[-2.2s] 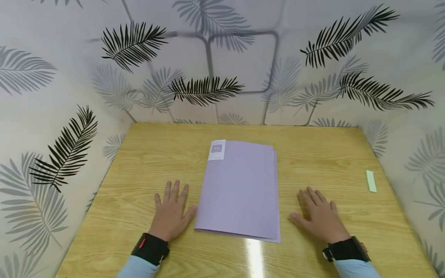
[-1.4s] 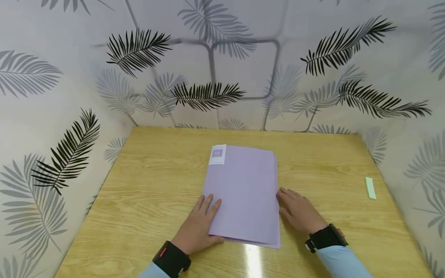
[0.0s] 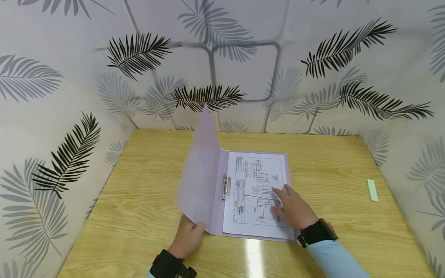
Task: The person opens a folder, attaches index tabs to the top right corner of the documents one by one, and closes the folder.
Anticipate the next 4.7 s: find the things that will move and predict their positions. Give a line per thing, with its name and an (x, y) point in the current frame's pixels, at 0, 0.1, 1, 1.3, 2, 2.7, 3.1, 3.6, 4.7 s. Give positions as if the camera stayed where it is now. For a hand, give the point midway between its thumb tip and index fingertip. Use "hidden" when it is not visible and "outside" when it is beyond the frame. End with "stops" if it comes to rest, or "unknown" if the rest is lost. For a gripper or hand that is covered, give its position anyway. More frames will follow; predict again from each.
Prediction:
pale green index tab pad: (373, 191) (373, 191) (373, 191) (373, 191) (373, 191) (373, 191) (373, 191) (373, 191) (361, 187)
left hand: (208, 208) (207, 210) (160, 187) (188, 194) (237, 204) (237, 208) (237, 209) (235, 210) (233, 209)
right hand: (269, 194) (268, 195) (270, 197) (267, 199) (243, 192) (247, 194) (248, 194) (299, 182) (337, 190)

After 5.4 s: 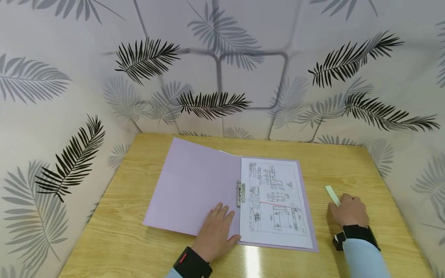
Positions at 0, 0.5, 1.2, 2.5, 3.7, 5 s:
pale green index tab pad: (334, 196) (330, 196) (266, 209) (258, 214) (257, 208) (258, 208)
left hand: (237, 217) (241, 213) (257, 207) (255, 206) (252, 204) (248, 200)
right hand: (329, 196) (326, 196) (266, 205) (258, 206) (260, 200) (261, 201)

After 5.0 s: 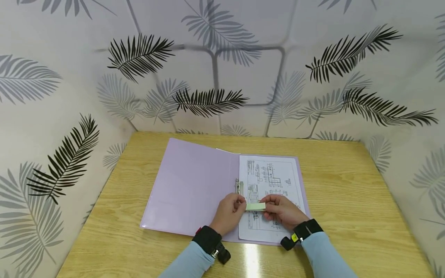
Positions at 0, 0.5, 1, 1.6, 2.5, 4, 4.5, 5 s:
pale green index tab pad: (257, 206) (254, 209) (255, 210) (255, 208) (259, 204) (370, 192) (380, 191) (385, 199)
right hand: (259, 199) (258, 201) (256, 202) (257, 201) (262, 197) (354, 197) (361, 195) (349, 185)

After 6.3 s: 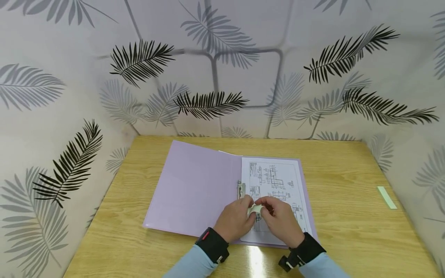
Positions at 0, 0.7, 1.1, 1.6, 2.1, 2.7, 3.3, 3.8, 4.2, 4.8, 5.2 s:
single pale green index tab: (255, 209) (261, 208) (269, 202) (291, 177) (293, 167) stops
left hand: (252, 204) (255, 205) (260, 198) (268, 191) (279, 198) stops
right hand: (257, 201) (267, 198) (262, 197) (285, 172) (287, 164) (286, 163) (284, 164) (284, 164) (284, 164) (286, 164) (289, 163)

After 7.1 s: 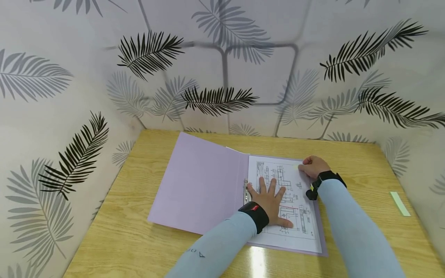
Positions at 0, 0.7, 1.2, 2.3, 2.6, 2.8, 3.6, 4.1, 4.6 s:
right hand: (297, 164) (294, 165) (294, 165) (294, 165) (294, 165) (295, 166) (298, 163) (305, 161) (296, 190)

